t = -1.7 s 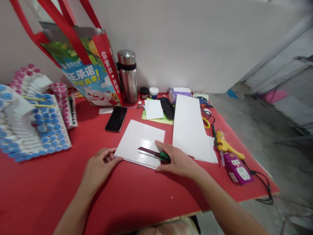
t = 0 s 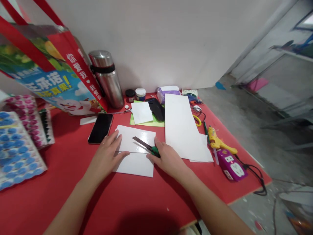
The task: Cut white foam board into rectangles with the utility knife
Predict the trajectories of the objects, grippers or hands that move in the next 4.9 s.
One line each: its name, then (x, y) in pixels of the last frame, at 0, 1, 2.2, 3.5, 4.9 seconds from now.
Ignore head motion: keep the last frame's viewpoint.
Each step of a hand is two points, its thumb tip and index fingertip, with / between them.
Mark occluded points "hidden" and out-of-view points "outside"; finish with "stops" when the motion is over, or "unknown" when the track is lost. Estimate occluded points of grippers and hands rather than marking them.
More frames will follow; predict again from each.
green utility knife: (152, 149) (152, 165) (164, 164) (178, 146) (158, 183)
square white foam board: (134, 155) (135, 170) (133, 188) (117, 166) (135, 165)
small rectangular white foam board: (135, 140) (134, 152) (130, 156) outside (69, 174)
left hand: (129, 150)/(123, 136) (131, 164)/(127, 148) (117, 155)/(111, 145) (23, 196)/(24, 177) (85, 173)/(84, 179)
right hand: (149, 155)/(153, 145) (151, 171)/(153, 153) (150, 156)/(159, 159) (164, 159)/(169, 154) (159, 184)/(156, 164)

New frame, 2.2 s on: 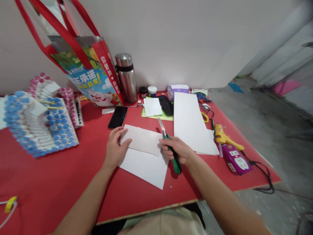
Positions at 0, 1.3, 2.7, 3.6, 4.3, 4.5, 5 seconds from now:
green utility knife: (170, 148) (182, 130) (163, 166) (184, 145) (195, 146) stops
square white foam board: (144, 161) (135, 136) (146, 145) (149, 142) (149, 142) (152, 145) (146, 141)
small rectangular white foam board: (142, 140) (19, 120) (98, 144) (160, 158) (182, 143) (181, 144) (180, 143)
left hand: (131, 138)/(127, 130) (75, 149)/(73, 140) (108, 146)/(107, 149) (126, 136)/(129, 138) (130, 139)/(132, 139) (135, 140)/(134, 139) (133, 140)/(129, 138)
right hand: (158, 139)/(166, 143) (170, 139)/(175, 137) (164, 167)/(163, 151) (170, 148)/(173, 150) (193, 144)/(191, 139) (191, 146)/(188, 140) (190, 145)/(189, 139)

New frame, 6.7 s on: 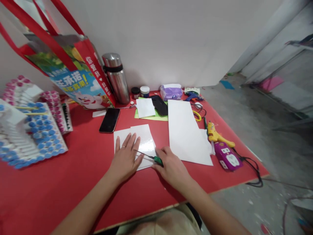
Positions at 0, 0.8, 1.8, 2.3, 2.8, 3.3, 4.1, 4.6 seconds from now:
green utility knife: (155, 159) (155, 157) (165, 155) (160, 154) (173, 153) (168, 151) (161, 162) (157, 167)
left hand: (142, 153)/(141, 138) (143, 157)/(141, 138) (139, 140)/(139, 138) (139, 141)/(139, 137) (139, 140)/(139, 131) (134, 135)/(134, 124) (140, 134)/(142, 127) (140, 133)/(143, 126)
right hand: (154, 165)/(155, 152) (153, 165)/(153, 145) (162, 166)/(161, 146) (157, 164)/(159, 149) (163, 156)/(166, 153) (158, 154)/(160, 152) (158, 166)/(159, 157) (160, 166)/(159, 160)

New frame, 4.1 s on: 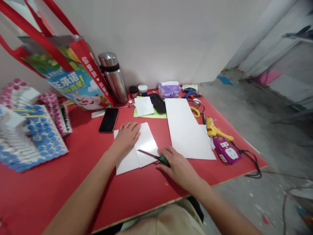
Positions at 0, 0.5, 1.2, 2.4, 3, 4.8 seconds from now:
green utility knife: (161, 159) (158, 164) (158, 161) (159, 156) (182, 145) (163, 141)
left hand: (139, 133)/(141, 125) (139, 131)/(142, 125) (140, 131)/(144, 125) (144, 133)/(145, 124) (148, 137)/(145, 124) (151, 137)/(145, 123)
right hand: (159, 163)/(159, 154) (160, 163)/(159, 157) (163, 161)/(160, 158) (161, 156)/(161, 157) (176, 149)/(175, 144) (151, 131)/(148, 128)

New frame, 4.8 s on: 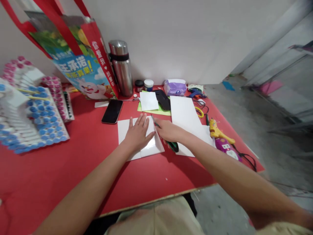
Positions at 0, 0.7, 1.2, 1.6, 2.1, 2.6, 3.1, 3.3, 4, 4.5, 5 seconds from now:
green utility knife: (167, 137) (171, 146) (176, 156) (179, 164) (186, 180) (190, 197) (173, 149) (168, 150) (247, 205) (169, 145) (191, 170)
small rectangular white foam board: (148, 136) (148, 136) (148, 136) (148, 136) (148, 136) (148, 136) (148, 136) (148, 136) (148, 136) (154, 146) (169, 163)
left hand: (154, 132)/(149, 118) (154, 132)/(149, 118) (154, 132)/(149, 118) (154, 131)/(149, 118) (154, 132)/(148, 118) (154, 132)/(148, 118) (153, 132)/(148, 118) (154, 132)/(149, 118) (153, 132)/(149, 119) (144, 122)/(144, 116) (142, 126)/(137, 122)
right hand: (156, 126)/(152, 123) (159, 137)/(157, 135) (164, 147)/(158, 141) (166, 154)/(159, 148) (170, 166)/(164, 154) (174, 180)/(166, 164) (167, 156)/(170, 152) (163, 155)/(163, 154) (222, 196)/(237, 206) (154, 145)/(163, 143) (175, 170)/(184, 164)

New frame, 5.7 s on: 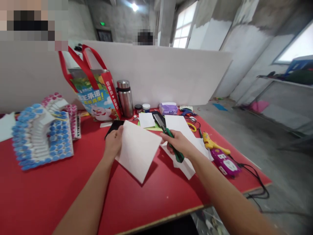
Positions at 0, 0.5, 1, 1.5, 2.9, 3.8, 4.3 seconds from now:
green utility knife: (170, 138) (181, 130) (177, 133) (170, 137) (187, 145) (187, 145) (168, 144)
square white foam board: (138, 149) (149, 137) (144, 137) (141, 135) (143, 158) stops
small rectangular white foam board: (183, 160) (183, 160) (183, 160) (183, 160) (180, 156) (171, 151) (150, 155)
left hand: (123, 127)/(121, 139) (116, 125)/(128, 128) (129, 131)/(128, 128) (116, 127)/(132, 126) (142, 144)/(141, 137) (103, 125)/(114, 127) (146, 143)/(146, 139)
right hand: (160, 133)/(164, 137) (172, 128)/(174, 126) (168, 128)/(168, 130) (161, 137)/(164, 135) (181, 156)/(188, 149) (174, 148)/(178, 142) (161, 148)/(163, 148)

